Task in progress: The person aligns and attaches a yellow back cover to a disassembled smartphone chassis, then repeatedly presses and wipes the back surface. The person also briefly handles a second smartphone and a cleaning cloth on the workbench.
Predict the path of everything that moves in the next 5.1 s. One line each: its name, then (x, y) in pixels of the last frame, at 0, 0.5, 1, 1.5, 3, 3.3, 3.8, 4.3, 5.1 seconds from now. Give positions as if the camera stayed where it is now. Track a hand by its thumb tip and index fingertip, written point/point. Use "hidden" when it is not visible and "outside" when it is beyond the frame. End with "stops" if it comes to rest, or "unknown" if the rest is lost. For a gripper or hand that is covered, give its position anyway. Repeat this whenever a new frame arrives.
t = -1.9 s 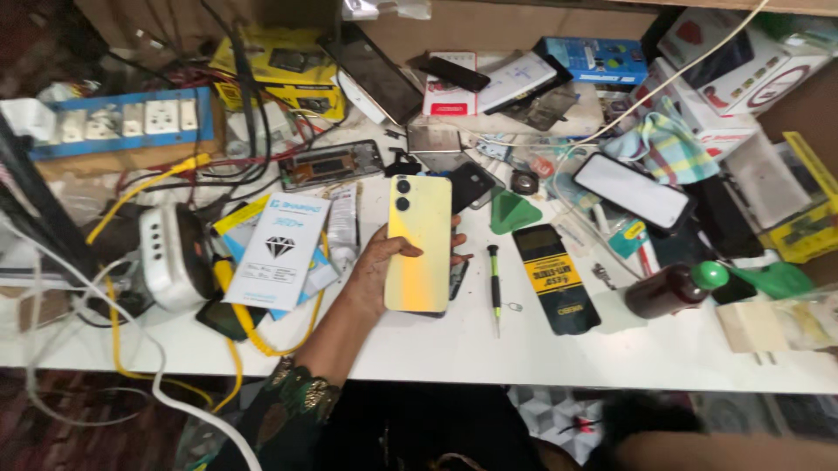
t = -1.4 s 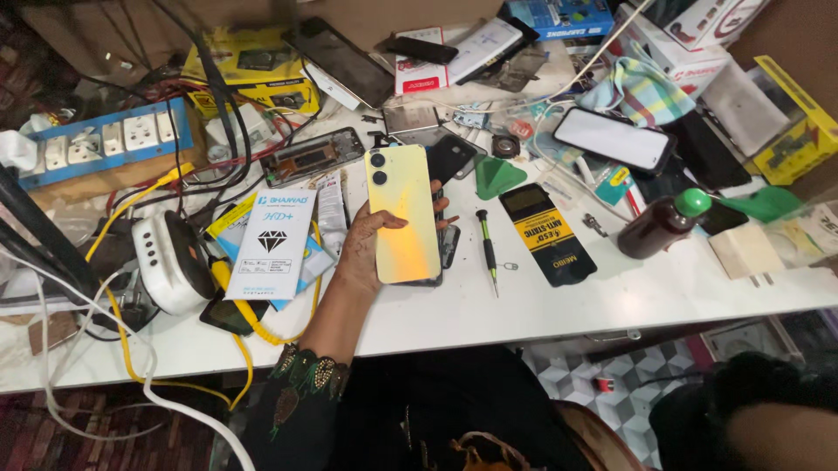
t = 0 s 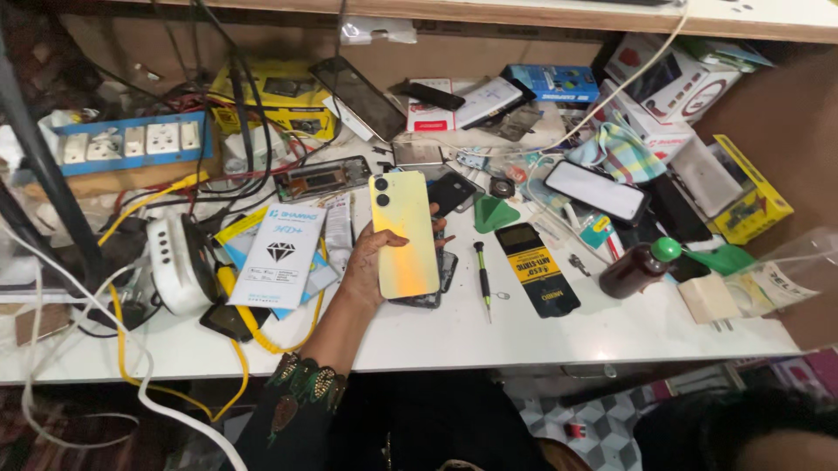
left hand: (396, 237)/(421, 196) (404, 243)/(425, 202) (403, 242)/(422, 201) (406, 242)/(424, 202) (413, 244)/(435, 211) (412, 245)/(435, 210) (408, 248)/(428, 206) stops
right hand: (642, 208)/(646, 202) (737, 177)/(744, 170) (475, 194)/(476, 185) (456, 215)/(458, 209) (452, 212)/(454, 210) (454, 212)/(457, 212) (467, 215)/(469, 216) stops

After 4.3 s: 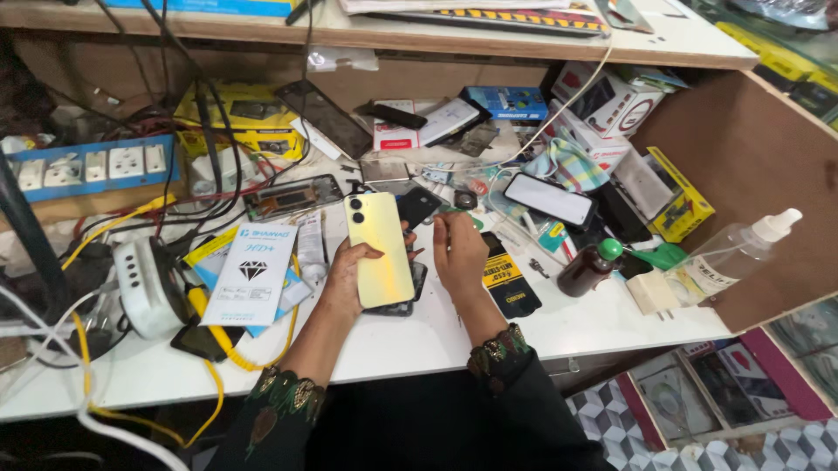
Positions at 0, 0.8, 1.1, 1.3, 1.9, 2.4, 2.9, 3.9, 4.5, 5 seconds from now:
right hand: (437, 220)/(438, 221) (432, 221)/(435, 223) (432, 221)/(434, 223) (430, 221)/(432, 223) (429, 223)/(431, 224) (518, 166)/(491, 155) (536, 37)/(487, 31) (449, 222)/(428, 228) stops

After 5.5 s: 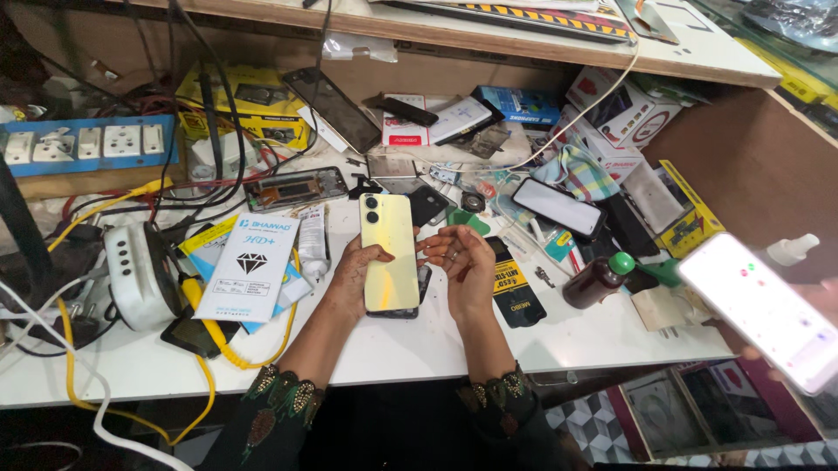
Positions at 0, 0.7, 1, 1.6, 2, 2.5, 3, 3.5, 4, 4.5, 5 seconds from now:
left hand: (387, 260)/(405, 224) (396, 257)/(409, 220) (397, 257)/(412, 218) (399, 257)/(412, 218) (400, 258)/(412, 217) (401, 260)/(415, 219) (390, 258)/(407, 221) (389, 260)/(411, 223) (391, 250)/(413, 224) (352, 213)/(393, 214) (352, 216)/(388, 215)
right hand: (466, 229)/(445, 232) (435, 286)/(424, 290) (437, 289)/(426, 295) (434, 291)/(425, 297) (433, 292)/(424, 296) (435, 294)/(425, 299) (448, 239)/(437, 239) (433, 194)/(422, 183) (420, 215)/(421, 186) (401, 231)/(391, 230) (402, 235)/(388, 231)

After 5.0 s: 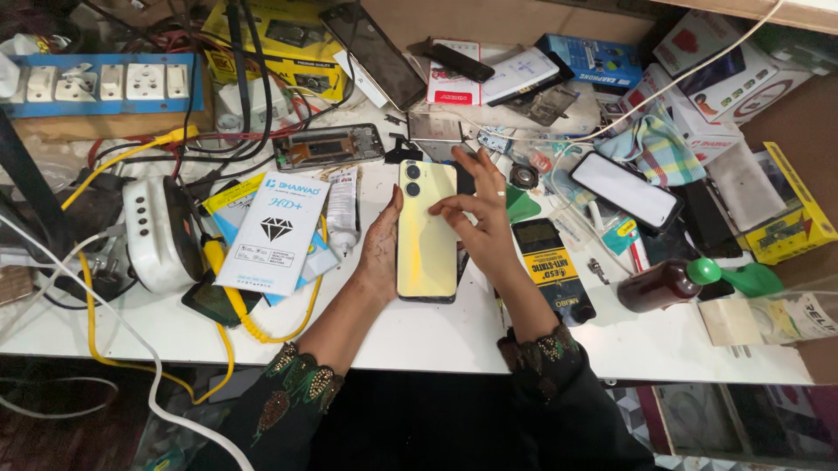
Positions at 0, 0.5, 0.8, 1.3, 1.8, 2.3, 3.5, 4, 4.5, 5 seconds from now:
left hand: (393, 192)/(433, 192) (393, 188)/(436, 189) (394, 188)/(438, 191) (394, 187)/(438, 190) (394, 188)/(437, 192) (393, 190)/(434, 194) (390, 188)/(446, 193) (420, 207)/(440, 199) (429, 227)/(438, 202) (412, 235)/(440, 202)
right hand: (447, 218)/(433, 212) (443, 220)/(429, 215) (442, 223)/(428, 219) (443, 228)/(428, 224) (442, 229)/(429, 223) (443, 227)/(429, 222) (471, 200)/(478, 199) (673, 205)/(657, 202) (780, 382)/(741, 381) outside

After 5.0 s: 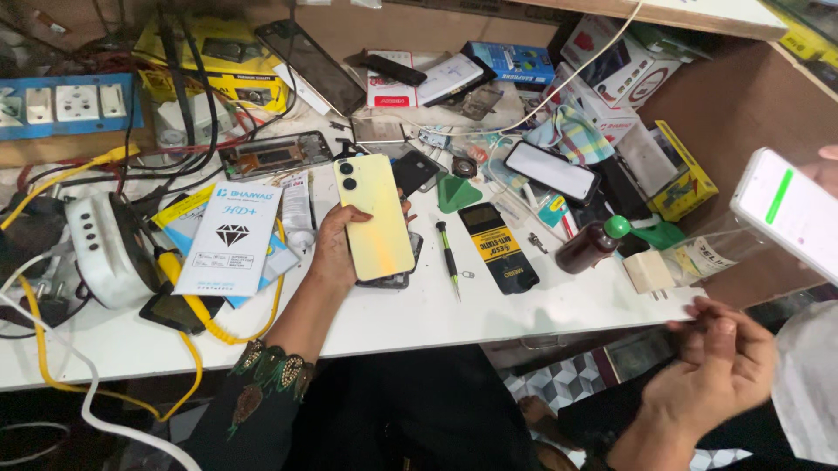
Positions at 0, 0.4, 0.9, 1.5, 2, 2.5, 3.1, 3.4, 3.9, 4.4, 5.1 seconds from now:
white smartphone with lit screen: (791, 213) (791, 213) (757, 190) (721, 171) (510, 178) (492, 189) stops
left hand: (364, 216)/(387, 186) (358, 200)/(391, 187) (356, 197)/(393, 187) (356, 196)/(391, 188) (352, 195)/(389, 186) (352, 193)/(390, 187) (353, 195)/(389, 188) (354, 193)/(392, 188) (353, 194)/(390, 187) (353, 194)/(389, 186) (360, 200)/(384, 187)
right hand: (729, 318)/(727, 313) (724, 278)/(824, 205) (731, 236)/(787, 148) (675, 241)/(735, 159) (474, 170)/(509, 163) (462, 182)/(503, 174) (508, 205)/(498, 201) (510, 210)/(501, 203) (523, 225)/(510, 219) (522, 222)/(511, 216) (516, 212)/(518, 201)

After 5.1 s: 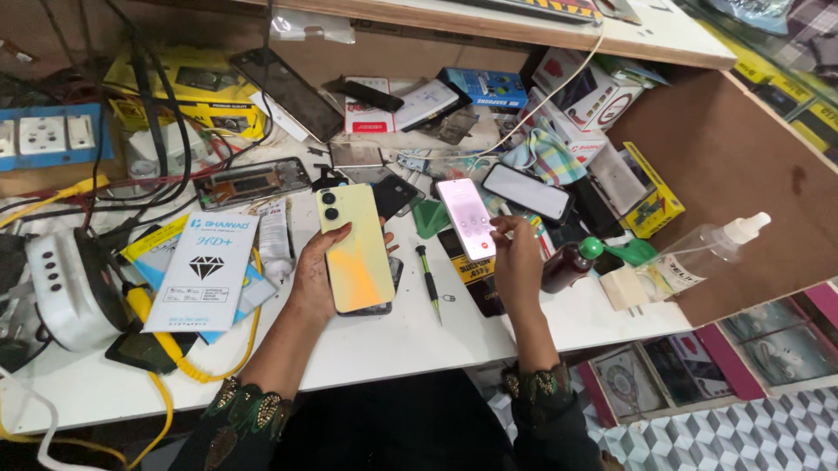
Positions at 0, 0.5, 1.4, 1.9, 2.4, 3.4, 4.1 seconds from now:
right hand: (498, 234)/(500, 224) (407, 244)/(409, 236) (403, 239)/(410, 234) (404, 237)/(411, 234) (505, 258)/(510, 229) (416, 276)/(424, 263) (432, 289)/(421, 276)

